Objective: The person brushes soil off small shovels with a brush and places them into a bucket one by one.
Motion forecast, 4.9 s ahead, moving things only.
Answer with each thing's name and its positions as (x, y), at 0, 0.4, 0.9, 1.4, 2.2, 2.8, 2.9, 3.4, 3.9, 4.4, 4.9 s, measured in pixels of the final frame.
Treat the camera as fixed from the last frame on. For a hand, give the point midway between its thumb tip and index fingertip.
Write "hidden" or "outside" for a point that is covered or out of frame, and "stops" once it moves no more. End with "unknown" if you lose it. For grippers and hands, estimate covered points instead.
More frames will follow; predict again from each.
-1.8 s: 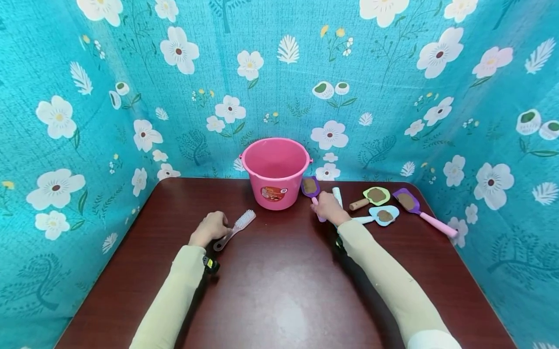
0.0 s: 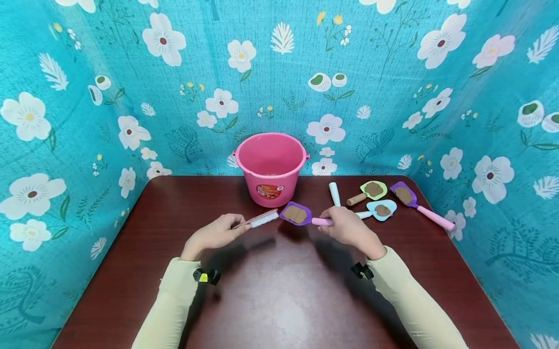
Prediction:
pale pink scrub brush: (252, 223) (269, 208) (285, 208) (282, 211) (280, 210) (273, 207) (273, 207) (259, 202) (257, 199) (281, 211) (273, 209)
purple shovel with pink handle: (310, 220) (298, 218) (295, 210) (296, 212) (299, 209) (302, 210) (302, 209) (306, 209) (304, 209) (300, 211) (300, 212)
left hand: (251, 233) (268, 217) (281, 219) (281, 221) (280, 217) (274, 216) (273, 215) (262, 209) (260, 209) (279, 220) (272, 218)
right hand: (324, 228) (313, 226) (307, 218) (308, 218) (311, 216) (314, 217) (315, 216) (319, 216) (317, 215) (312, 217) (312, 218)

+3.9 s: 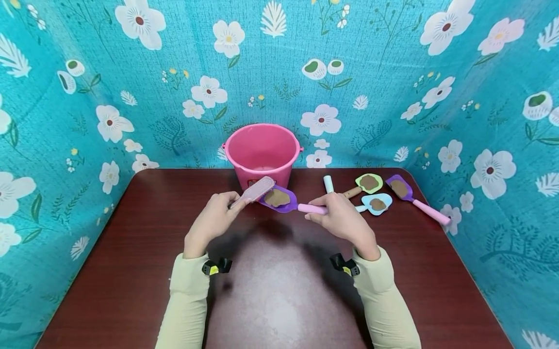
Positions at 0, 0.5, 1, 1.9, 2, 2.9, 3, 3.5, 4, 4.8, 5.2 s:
pale pink scrub brush: (248, 196) (273, 208) (265, 206) (244, 196) (252, 198) (269, 205) (267, 204) (258, 200) (239, 192) (260, 198) (281, 208)
left hand: (251, 207) (271, 219) (264, 216) (247, 207) (255, 210) (267, 217) (265, 216) (258, 211) (241, 204) (261, 211) (279, 221)

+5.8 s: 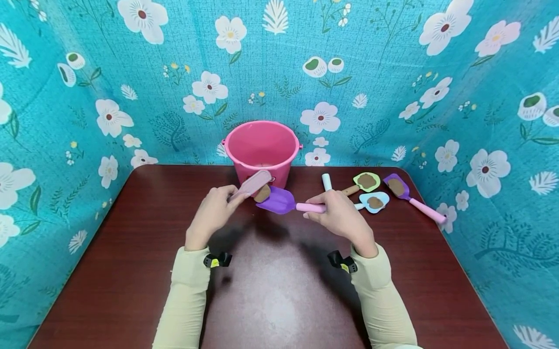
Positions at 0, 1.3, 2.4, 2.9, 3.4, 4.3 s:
pale pink scrub brush: (247, 189) (263, 197) (278, 202) (270, 200) (254, 190) (267, 199)
left hand: (249, 200) (262, 209) (276, 216) (267, 213) (256, 209) (266, 217)

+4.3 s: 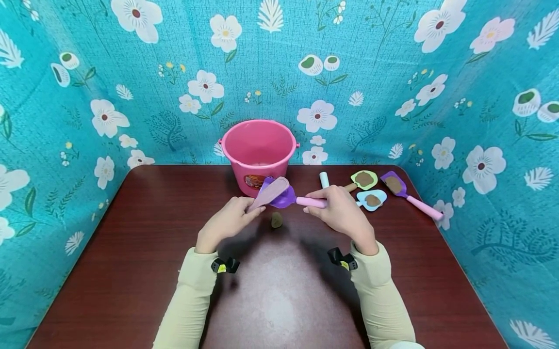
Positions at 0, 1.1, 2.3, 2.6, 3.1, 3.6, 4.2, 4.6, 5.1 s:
pale pink scrub brush: (264, 198) (232, 187) (246, 187) (265, 195) (258, 191) (250, 187) (265, 193) (258, 191) (272, 195)
left hand: (263, 216) (235, 206) (249, 206) (266, 214) (258, 212) (254, 208) (267, 212) (259, 211) (274, 214)

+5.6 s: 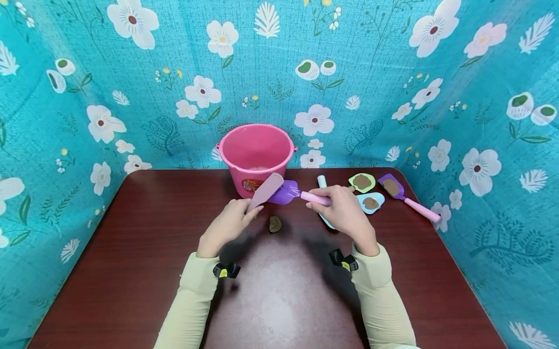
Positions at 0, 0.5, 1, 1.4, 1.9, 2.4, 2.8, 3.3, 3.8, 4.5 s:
pale pink scrub brush: (261, 195) (258, 192) (266, 194) (251, 192) (257, 191) (269, 197) (249, 189) (269, 195) (257, 192) (269, 197)

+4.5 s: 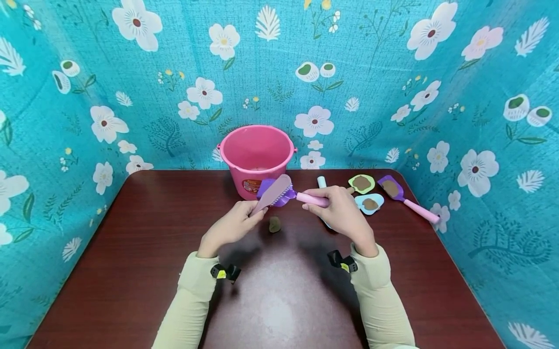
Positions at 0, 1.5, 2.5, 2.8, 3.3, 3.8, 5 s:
pale pink scrub brush: (269, 197) (250, 193) (250, 198) (251, 200) (250, 202) (248, 201) (254, 199)
purple shovel with pink handle: (296, 196) (302, 194) (300, 163) (288, 148) (265, 152) (265, 163) (266, 168)
left hand: (266, 218) (251, 214) (249, 218) (250, 220) (249, 221) (248, 220) (254, 219)
right hand: (308, 201) (314, 200) (311, 171) (297, 154) (272, 151) (271, 159) (290, 139)

